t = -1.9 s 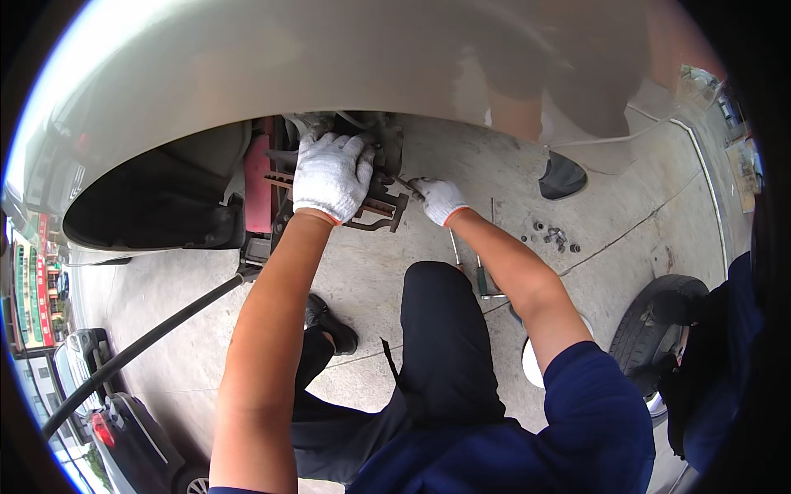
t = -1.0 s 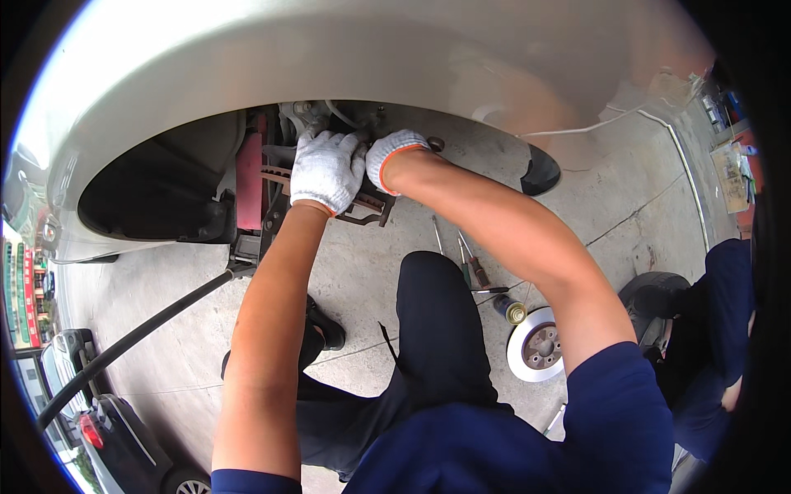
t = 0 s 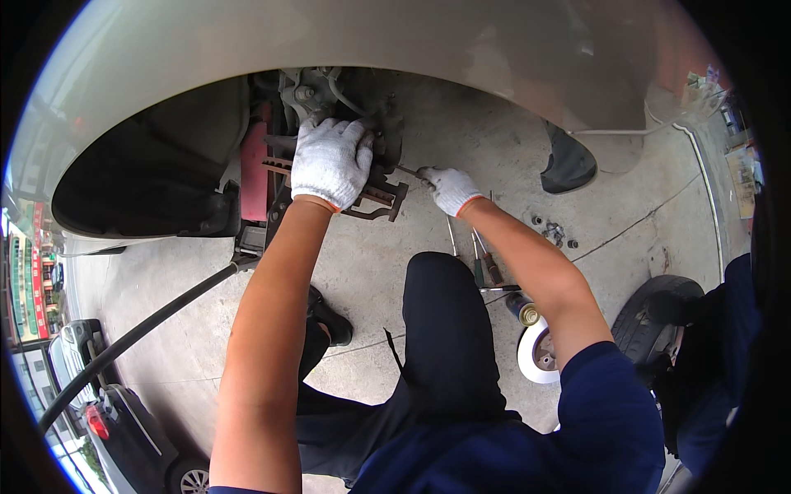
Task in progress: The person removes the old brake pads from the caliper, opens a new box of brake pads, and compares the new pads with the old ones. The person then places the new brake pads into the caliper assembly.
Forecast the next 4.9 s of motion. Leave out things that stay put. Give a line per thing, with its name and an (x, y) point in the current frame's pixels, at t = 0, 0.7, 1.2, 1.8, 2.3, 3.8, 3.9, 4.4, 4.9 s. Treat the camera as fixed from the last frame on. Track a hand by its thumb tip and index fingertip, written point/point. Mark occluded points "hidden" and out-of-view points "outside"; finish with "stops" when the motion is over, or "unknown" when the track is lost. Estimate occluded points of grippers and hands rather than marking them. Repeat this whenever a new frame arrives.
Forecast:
metal box-end wrench: (419, 175) (432, 165) (425, 141) (422, 169) (423, 176) (411, 174) (406, 178) (420, 182) (449, 176)
left hand: (367, 140)/(363, 125) (369, 136)/(371, 117) (363, 144)/(360, 127) (360, 142)/(361, 121) (365, 139)/(369, 113) (363, 143)/(366, 117) (356, 147)/(356, 122) (370, 156)/(364, 133) (373, 150)/(371, 143)
right hand: (433, 184)/(424, 177) (444, 175)/(439, 169) (404, 170)/(405, 167) (440, 180)/(428, 171) (434, 185)/(435, 182) (422, 186)/(420, 179) (418, 192)/(419, 186) (422, 198)/(435, 192) (461, 193)/(471, 190)

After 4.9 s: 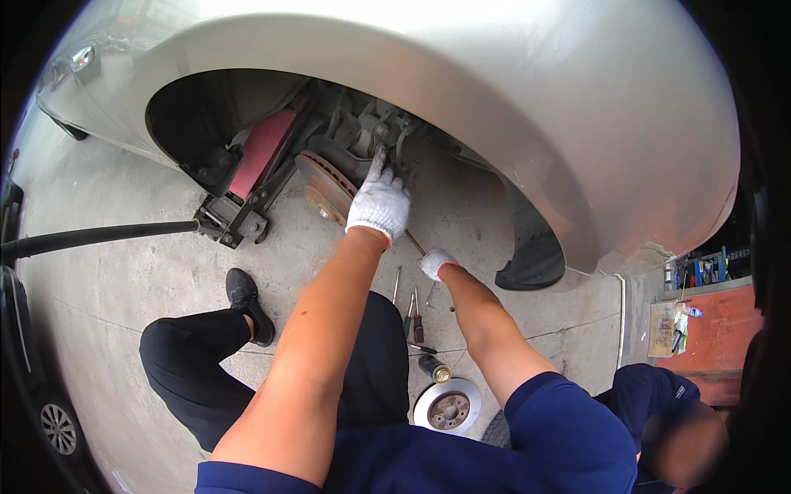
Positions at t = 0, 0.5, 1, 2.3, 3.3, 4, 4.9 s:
metal box-end wrench: (417, 245) (430, 255) (413, 235) (446, 206) (425, 221) (398, 221) (397, 220)
left hand: (399, 203)/(397, 195) (404, 211)/(400, 207) (384, 169)/(395, 151) (389, 193)/(387, 179) (397, 192)/(391, 180) (398, 195)/(393, 182) (403, 194)/(400, 181)
right hand: (421, 263)/(428, 264) (432, 269)/(443, 269) (420, 247)/(419, 243) (427, 216)/(426, 220) (429, 228)/(430, 228) (406, 232)/(405, 222) (401, 231)/(401, 227)

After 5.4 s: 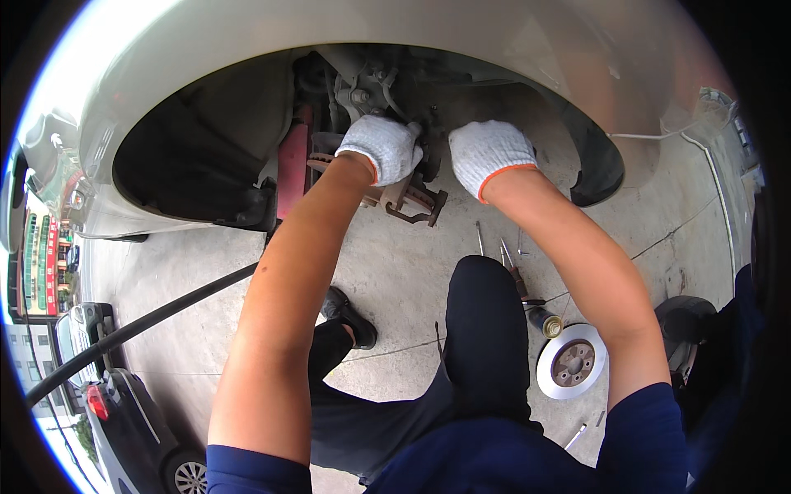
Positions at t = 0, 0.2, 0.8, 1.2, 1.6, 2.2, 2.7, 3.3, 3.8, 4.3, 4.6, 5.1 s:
metal box-end wrench: (454, 167) (459, 164) (446, 145) (459, 167) (455, 172) (460, 171) (451, 166) (468, 164) (459, 169) (447, 168) (466, 162) (443, 175)
right hand: (473, 162)/(473, 159) (472, 177)/(477, 174) (471, 158)/(474, 161) (470, 177)/(474, 175) (460, 181)/(466, 180) (467, 177)/(473, 178) (458, 173)/(462, 170) (475, 172)/(483, 169) (467, 177)/(471, 176) (453, 176)/(457, 175) (476, 171)/(489, 175) (451, 179)/(455, 179)

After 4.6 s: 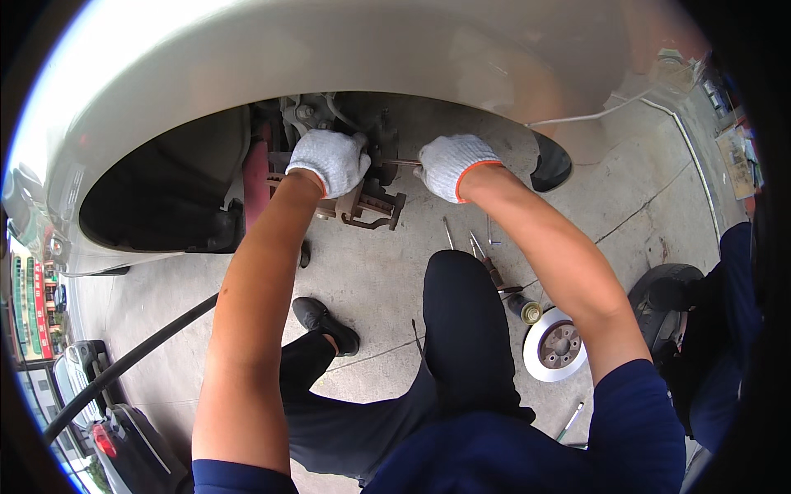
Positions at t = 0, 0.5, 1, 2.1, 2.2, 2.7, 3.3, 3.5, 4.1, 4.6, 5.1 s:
metal box-end wrench: (414, 162) (397, 177) (406, 179) (404, 173) (409, 176) (410, 171) (430, 171) (446, 178) (439, 179) (459, 176) (464, 166)
left hand: (359, 153)/(350, 147) (360, 153)/(351, 147) (367, 155)/(358, 148) (367, 155)/(355, 155) (366, 155)/(353, 156) (362, 153)/(348, 158) (374, 151)/(369, 150) (386, 158)/(385, 149) (385, 174)/(383, 174) (389, 172)/(390, 174) (391, 162)/(390, 161)
right hand: (425, 170)/(439, 171) (405, 179)/(410, 179) (414, 191)/(426, 189) (401, 181)/(417, 183) (404, 189)/(424, 194) (415, 186)/(433, 183) (433, 190)/(447, 184) (438, 191)/(452, 184) (429, 192)/(446, 189) (454, 190)/(471, 185) (464, 186)/(480, 180)

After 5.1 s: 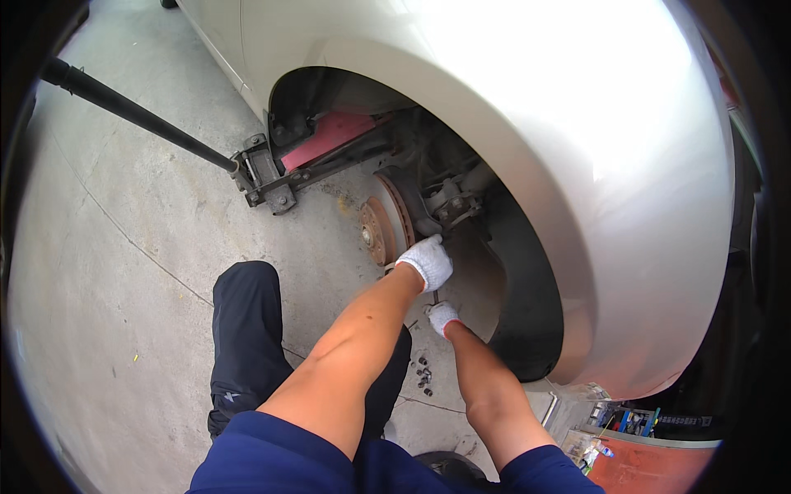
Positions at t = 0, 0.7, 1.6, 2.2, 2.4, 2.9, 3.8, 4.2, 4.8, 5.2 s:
metal box-end wrench: (436, 298) (416, 272) (399, 280) (421, 279) (415, 286) (414, 285) (411, 282) (427, 282) (428, 273) (421, 267)
left hand: (437, 270)/(434, 266) (424, 259)/(441, 242) (440, 267)/(440, 246) (450, 266)/(449, 259) (431, 271)/(429, 267) (439, 273)/(437, 269) (427, 260)/(428, 248) (428, 260)/(432, 249) (438, 238)/(450, 234) (428, 239)/(433, 237)
right hand: (423, 307)/(432, 313) (419, 280)/(419, 274) (392, 287)/(396, 283) (406, 289)/(417, 290) (393, 296)/(402, 298) (404, 296)/(404, 290) (405, 285)/(406, 287) (416, 284)/(419, 291) (424, 284)/(424, 296) (418, 279)/(420, 289)

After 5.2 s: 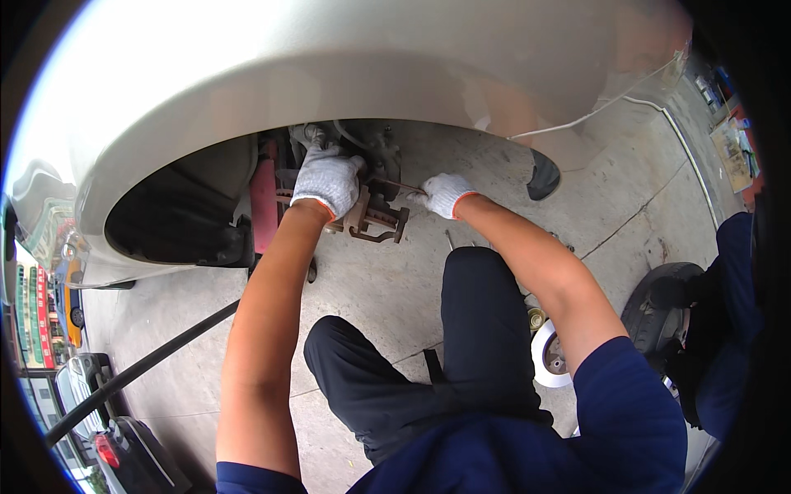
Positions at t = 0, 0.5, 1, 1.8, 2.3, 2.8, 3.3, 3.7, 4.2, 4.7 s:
metal box-end wrench: (405, 186) (428, 182) (431, 192) (426, 194) (424, 193) (412, 201) (440, 194) (450, 191) (452, 196) (422, 200)
left hand: (349, 177)/(355, 169) (365, 179)/(357, 173) (378, 189)/(374, 187) (382, 186)/(378, 177) (354, 178)/(360, 155) (360, 165)/(362, 141) (379, 168)/(373, 159) (380, 171)/(381, 165) (381, 180)/(380, 177) (374, 166)/(369, 160)
right hand: (413, 197)/(432, 198) (423, 209)/(435, 199) (424, 211)/(435, 198) (423, 200)/(427, 194) (431, 200)/(431, 197) (424, 212)/(425, 206) (450, 221)/(461, 210) (461, 212)/(469, 203) (461, 212)/(470, 207) (441, 211)/(454, 209)

